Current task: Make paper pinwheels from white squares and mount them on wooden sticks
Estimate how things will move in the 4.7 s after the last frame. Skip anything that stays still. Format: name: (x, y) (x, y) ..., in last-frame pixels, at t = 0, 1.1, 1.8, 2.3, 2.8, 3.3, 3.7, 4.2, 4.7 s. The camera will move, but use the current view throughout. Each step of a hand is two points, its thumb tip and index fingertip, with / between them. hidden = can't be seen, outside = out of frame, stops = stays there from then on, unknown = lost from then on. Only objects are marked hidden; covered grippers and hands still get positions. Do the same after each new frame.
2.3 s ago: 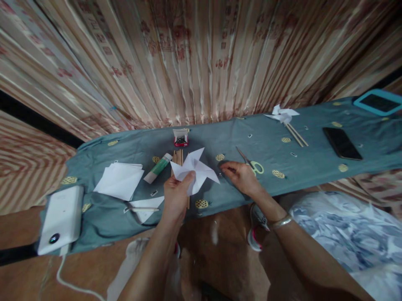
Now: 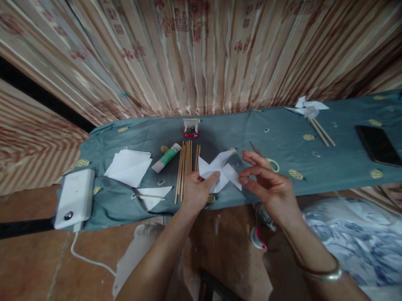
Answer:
white paper pinwheel: (219, 171) (223, 176) (222, 176) (220, 178) (225, 179) (226, 179) stops
small metal thumbtack: (239, 178) (228, 177) hidden hidden hidden hidden hidden hidden hidden
left hand: (224, 172)/(217, 173) (232, 177)/(225, 177) (227, 180)/(225, 179) (228, 180)/(227, 177) (231, 182)/(226, 181) (232, 181)/(226, 181) (229, 178)/(226, 177) stops
right hand: (242, 176)/(243, 176) (231, 179)/(230, 178) (229, 179)/(229, 179) (228, 180)/(229, 180) (229, 181)/(238, 158) (229, 180)/(237, 160) (229, 177)/(238, 160) (228, 178)/(235, 161) (228, 177)/(235, 167)

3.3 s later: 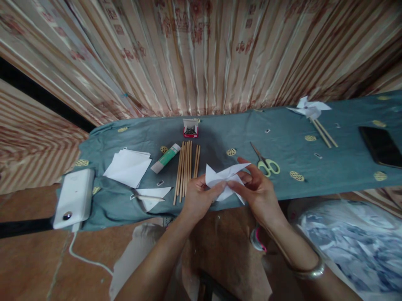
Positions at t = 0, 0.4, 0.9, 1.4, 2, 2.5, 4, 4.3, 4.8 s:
left hand: (231, 183)/(225, 183) (228, 180)/(225, 178) (226, 180)/(224, 178) (226, 179)/(225, 180) (226, 179)/(226, 183) (225, 178)/(227, 179) (233, 181)/(226, 174) stops
right hand: (228, 182)/(236, 162) (228, 179)/(237, 162) (227, 180)/(234, 163) (227, 179)/(234, 169) (227, 178)/(234, 170) stops

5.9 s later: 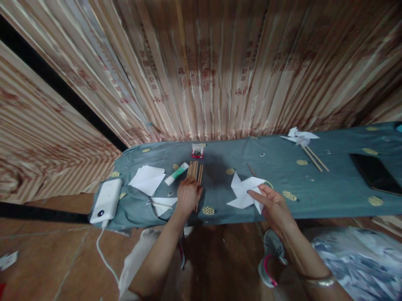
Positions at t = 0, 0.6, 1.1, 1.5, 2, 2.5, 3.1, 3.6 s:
white paper pinwheel: (246, 192) (256, 202) (223, 222) (217, 217) (219, 216) (218, 217) (214, 205) (214, 203)
wooden stick: (200, 187) (212, 225) (217, 223) (220, 221) (219, 217) stops
left hand: (200, 188)/(201, 189) (212, 217)/(213, 222) (221, 226)/(224, 230) (221, 230)/(227, 234) (217, 227)/(225, 235) (222, 228)/(224, 234) (220, 225)/(224, 244) (219, 223)/(226, 241)
right hand: (248, 192)/(250, 186) (258, 202)/(257, 193) (226, 223)/(224, 214) (223, 219)/(221, 212) (224, 219)/(221, 211) (223, 218)/(222, 212) (225, 210)/(216, 200) (227, 209)/(216, 196)

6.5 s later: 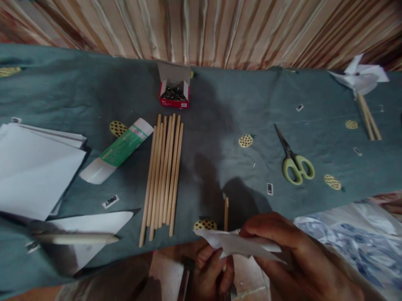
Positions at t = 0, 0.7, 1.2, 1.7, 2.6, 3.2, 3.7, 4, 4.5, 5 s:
white paper pinwheel: (237, 245) (227, 226) (229, 227) (231, 226) (223, 205) (225, 204) (223, 197) stops
wooden stick: (225, 251) (227, 246) (228, 249) (228, 249) (231, 289) (227, 291) (229, 299) (230, 295) (233, 300) (231, 294)
left hand: (220, 253)/(227, 260) (222, 248)/(229, 261) (223, 247)/(231, 257) (222, 248)/(233, 259) (239, 293)/(235, 257) (238, 283)/(231, 261) outside/(234, 262) outside/(234, 262) outside/(236, 266) (245, 300)/(235, 263)
right hand: (256, 242)/(250, 236) (250, 229)/(235, 215) (251, 230)/(235, 215) (254, 223)/(239, 209) (226, 206)/(227, 191) (224, 210)/(224, 188) (227, 199)/(221, 185) stops

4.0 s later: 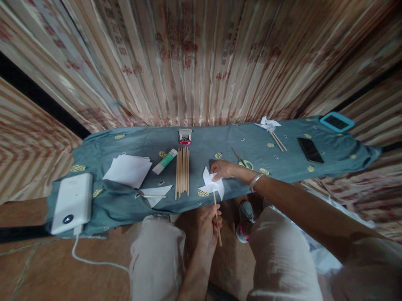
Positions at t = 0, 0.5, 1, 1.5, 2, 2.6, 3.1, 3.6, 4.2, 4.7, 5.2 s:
white paper pinwheel: (212, 182) (213, 182) (212, 183) (212, 183) (212, 183) (212, 182) (219, 173) (226, 154) (231, 153) stops
wooden stick: (217, 213) (218, 213) (217, 213) (217, 215) (223, 213) (221, 215) (222, 206) (220, 182) (225, 182) stops
left hand: (219, 206)/(219, 206) (220, 207)/(219, 206) (220, 206)/(220, 207) (220, 209)/(219, 209) (226, 210)/(225, 211) (225, 213)/(223, 212) (228, 202)/(226, 204) (225, 180)/(226, 181) (231, 180)/(228, 183) stops

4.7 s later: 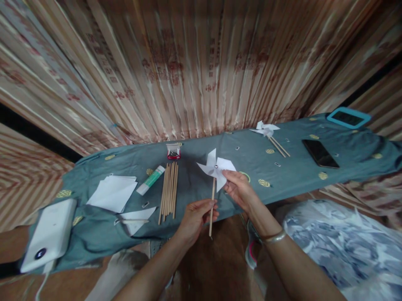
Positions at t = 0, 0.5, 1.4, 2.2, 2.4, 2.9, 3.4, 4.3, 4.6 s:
white paper pinwheel: (216, 167) (217, 165) (221, 164) (232, 173) (233, 174) (234, 173) (235, 172) (236, 172) (233, 169)
wooden stick: (212, 202) (212, 200) (216, 198) (218, 208) (219, 208) (219, 208) (219, 207) (222, 206) (221, 203)
small metal thumbtack: (216, 166) (217, 165) (221, 163) (232, 172) (233, 174) (234, 173) (235, 171) (236, 171) (233, 168)
left hand: (218, 201)/(217, 203) (219, 198)/(217, 199) (221, 198)/(220, 198) (226, 206)/(225, 207) (227, 207)/(226, 209) (226, 206)/(225, 209) (226, 206)/(226, 208) (228, 206)/(228, 208) (228, 202)/(227, 203)
right hand: (222, 171)/(221, 171) (231, 165)/(232, 168) (228, 172)/(229, 170) (243, 162)/(237, 160) (242, 161)/(239, 159) (240, 164)/(236, 163) (239, 167)/(238, 164) (239, 169)/(237, 163) (238, 171)/(238, 162)

